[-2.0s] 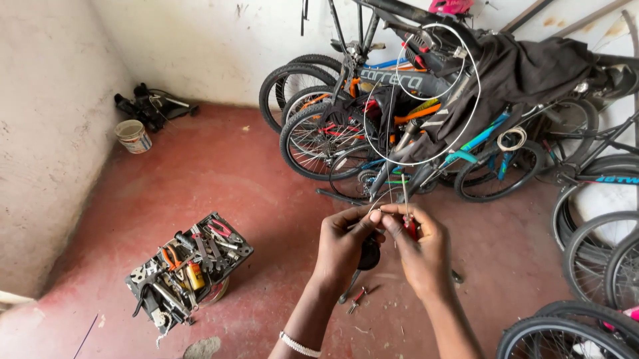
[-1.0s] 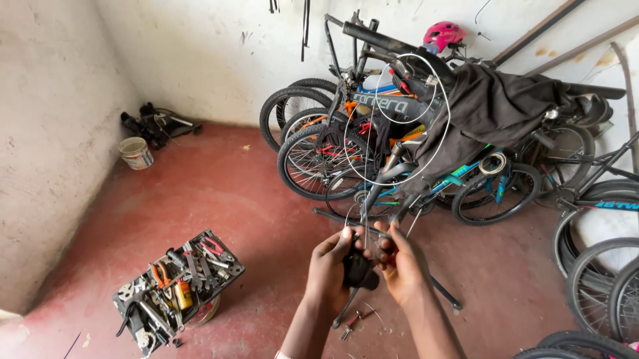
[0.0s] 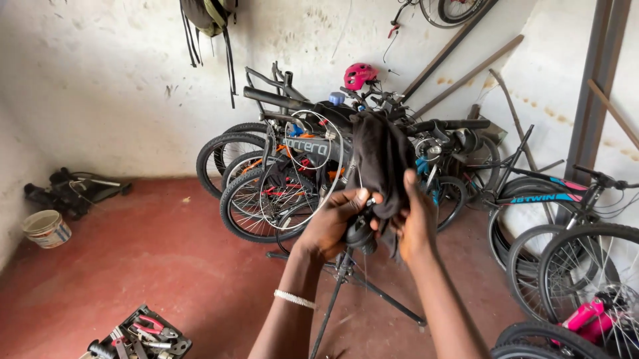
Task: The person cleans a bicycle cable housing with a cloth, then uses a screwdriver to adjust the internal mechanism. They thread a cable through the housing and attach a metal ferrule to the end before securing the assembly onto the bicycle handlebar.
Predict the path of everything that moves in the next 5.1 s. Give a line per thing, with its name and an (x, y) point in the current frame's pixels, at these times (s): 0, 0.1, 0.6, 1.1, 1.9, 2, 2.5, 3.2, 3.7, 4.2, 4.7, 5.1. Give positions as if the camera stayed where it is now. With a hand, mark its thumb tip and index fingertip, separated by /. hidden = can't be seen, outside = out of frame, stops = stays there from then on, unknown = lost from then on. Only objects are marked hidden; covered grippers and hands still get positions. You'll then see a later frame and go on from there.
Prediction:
black gear shifter: (359, 231) (360, 221) (357, 194) (368, 141) (327, 291) (321, 299) (291, 319) (285, 325) (264, 323) (263, 348) outside outside
red-handled screwdriver: (406, 174) (412, 162) (449, 113) (402, 73) (341, 236) (336, 240) (320, 262) (306, 269) (279, 276) (291, 269) (294, 263) (295, 263)
dark cloth: (382, 165) (382, 157) (396, 148) (380, 134) (367, 148) stops
thin steel shifter cable: (364, 267) (368, 259) (347, 139) (344, 99) (296, 197) (293, 205) (268, 256) (262, 265) (265, 279) (271, 297) (274, 302) (273, 306)
left hand: (366, 194)/(377, 201) (367, 180)/(381, 190) (358, 153)/(370, 159) (354, 104)/(366, 107) (325, 247)/(332, 252) (321, 255)/(328, 259) (273, 280)/(285, 265) (261, 286)/(275, 286) (253, 260)/(259, 263) (259, 250)/(270, 256) (258, 247)/(269, 253) (259, 244)/(271, 252)
right hand: (410, 173)/(402, 197) (383, 155)/(387, 170) (434, 97)/(445, 140) (390, 82)/(395, 90) (319, 231)/(320, 250) (309, 242)/(313, 260) (292, 264)/(291, 268) (279, 270)/(277, 277) (260, 283)/(257, 296) (273, 273)/(270, 290) (276, 269)/(270, 281) (278, 269)/(271, 282)

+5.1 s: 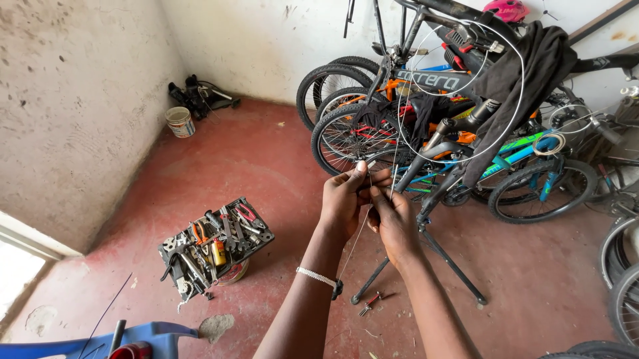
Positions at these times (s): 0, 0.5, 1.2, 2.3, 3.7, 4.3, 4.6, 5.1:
black gear shifter: (337, 288) (338, 285) hidden hidden (317, 294) (312, 295) hidden hidden
red-handled screwdriver: (392, 189) (394, 190) (395, 191) (405, 181) (386, 158) (378, 195) (374, 158) (377, 195)
thin steel shifter cable: (363, 219) (363, 222) (365, 221) (370, 229) (349, 202) (335, 197) (345, 210) (358, 190)
left hand: (368, 158)/(375, 170) (364, 164)/(375, 174) (365, 163)/(376, 174) (339, 183)/(344, 192) (330, 198)/(336, 201) (326, 163)/(332, 163) (346, 168)/(351, 172) (335, 161)/(345, 160)
right hand: (374, 189)/(365, 200) (377, 191)/(365, 199) (376, 192)/(365, 199) (394, 175)/(374, 183) (376, 151)/(365, 163) (358, 184)/(352, 201) (346, 155)/(345, 157) (363, 197)/(346, 209)

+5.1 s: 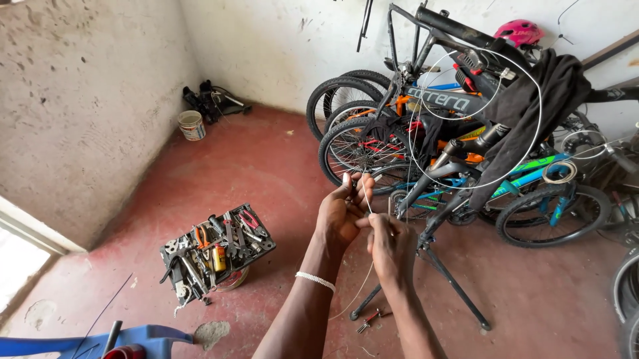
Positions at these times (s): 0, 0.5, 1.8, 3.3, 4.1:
red-handled screwdriver: (389, 214) (397, 214) (411, 220) (400, 235) (402, 237)
thin steel shifter cable: (369, 207) (367, 208) (377, 209) (375, 277) (381, 246)
left hand: (346, 177)/(357, 176) (353, 177)/(364, 176) (362, 180)/(374, 174) (376, 210)/(388, 204) (377, 210)/(389, 205)
right hand: (374, 215)/(356, 226) (377, 219)/(371, 221) (384, 218)/(379, 219) (383, 229)/(379, 240) (382, 228)/(380, 242)

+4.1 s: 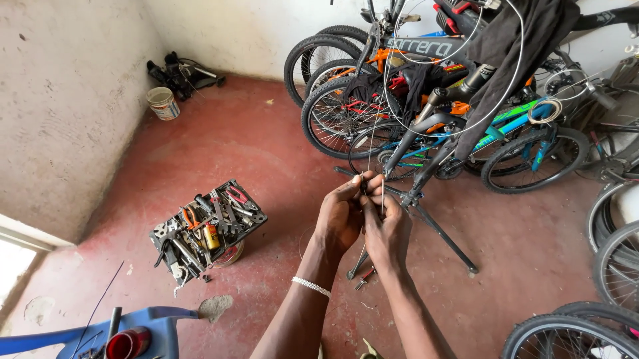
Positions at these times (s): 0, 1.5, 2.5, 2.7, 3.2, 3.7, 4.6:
black gear shifter: hidden (314, 277) (311, 283) (314, 285) (313, 287) (321, 295) (341, 289)
red-handled screwdriver: (382, 203) (371, 192) (372, 207) (363, 189) (365, 192) (366, 195) (391, 191)
thin steel shifter cable: (362, 214) (339, 157) (329, 180) (327, 158) (341, 176) (321, 165) (345, 173)
left hand: (356, 178)/(369, 171) (272, 87)/(281, 69) (265, 145)/(278, 137) (347, 165)/(351, 182) (352, 182)/(367, 186) (342, 167)/(355, 171) (297, 157)/(303, 152)
right hand: (362, 196)/(361, 210) (360, 193)/(351, 204) (361, 203)/(359, 221) (352, 188)/(353, 206) (352, 186)/(354, 202) (355, 191)/(353, 208) (376, 180)/(372, 197)

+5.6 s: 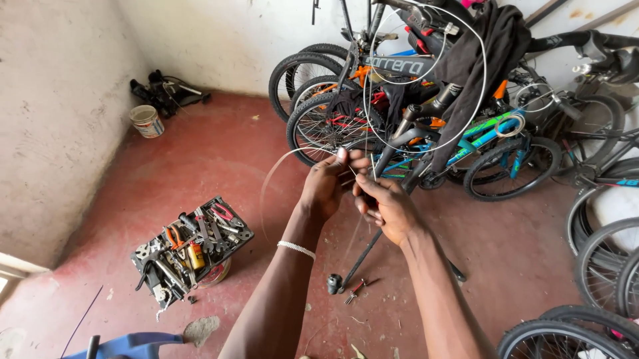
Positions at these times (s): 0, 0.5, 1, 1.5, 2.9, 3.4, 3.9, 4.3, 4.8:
black gear shifter: (334, 283) (338, 281) (331, 248) (368, 266) (376, 213) (369, 214) (358, 221) (352, 225) (352, 229)
red-handled screwdriver: (372, 185) (374, 169) (380, 166) (400, 169) (415, 183) (411, 192) (415, 200) (402, 198) (417, 214)
thin steel shifter cable: (315, 150) (332, 158) (356, 217) (374, 169) (396, 184) (400, 183) (368, 244) (372, 268) (371, 264)
small cable ferrule: hidden hidden hidden hidden hidden (378, 195) (379, 199) (370, 208) (371, 215)
left hand: (344, 150)/(357, 152) (349, 150)/(361, 164) (354, 153)/(370, 161) (341, 159)/(368, 163) (382, 206)/(384, 204) (382, 203)/(379, 195) (371, 206)/(374, 200) (369, 214)/(371, 209) (366, 227)/(366, 208)
right hand: (358, 174)/(355, 193) (358, 165)/(360, 185) (362, 162)/(361, 182) (386, 169)/(375, 187) (398, 176)/(390, 180) (386, 192)/(384, 188) (380, 193)/(377, 189) (380, 214)/(368, 201) (373, 223)/(368, 214)

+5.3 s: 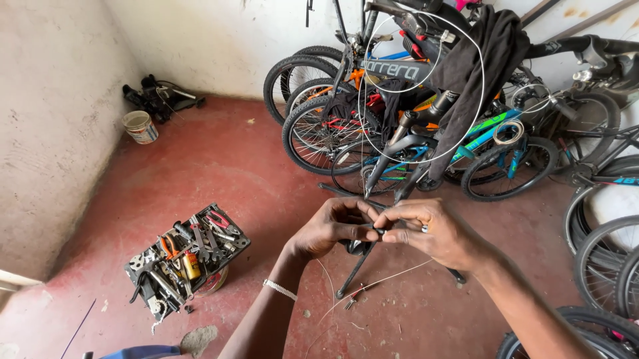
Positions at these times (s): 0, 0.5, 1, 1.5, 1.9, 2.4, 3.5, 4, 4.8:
black gear shifter: (357, 240) (368, 243) (370, 239) (367, 239) (371, 241) (359, 239) (351, 236) (353, 244) (359, 248)
red-handled screwdriver: (423, 228) (433, 228) (430, 233) (425, 243) (422, 235) (427, 213) (423, 223) (428, 230) (434, 247)
thin steel shifter cable: (384, 278) (387, 276) (385, 275) (380, 290) (384, 294) (392, 310) (388, 311) (389, 301) (391, 304)
small cable ferrule: (380, 230) (384, 225) (387, 221) (388, 228) (388, 223) (384, 219) (380, 221) (383, 230) (390, 242)
left hand: (373, 241)/(376, 221) (379, 242)/(380, 223) (385, 239)/(381, 225) (385, 239)/(384, 228) (385, 236)/(384, 223) (382, 230)/(377, 212) (368, 219)/(369, 213) (371, 227)/(372, 223) (378, 236)/(378, 231)
right hand: (386, 240)/(381, 233) (389, 226)/(386, 224) (398, 221)/(391, 221) (399, 234)/(396, 225) (395, 230)/(394, 225) (391, 217)/(385, 224) (400, 227)/(378, 216) (393, 235)/(379, 224) (397, 246)/(391, 237)

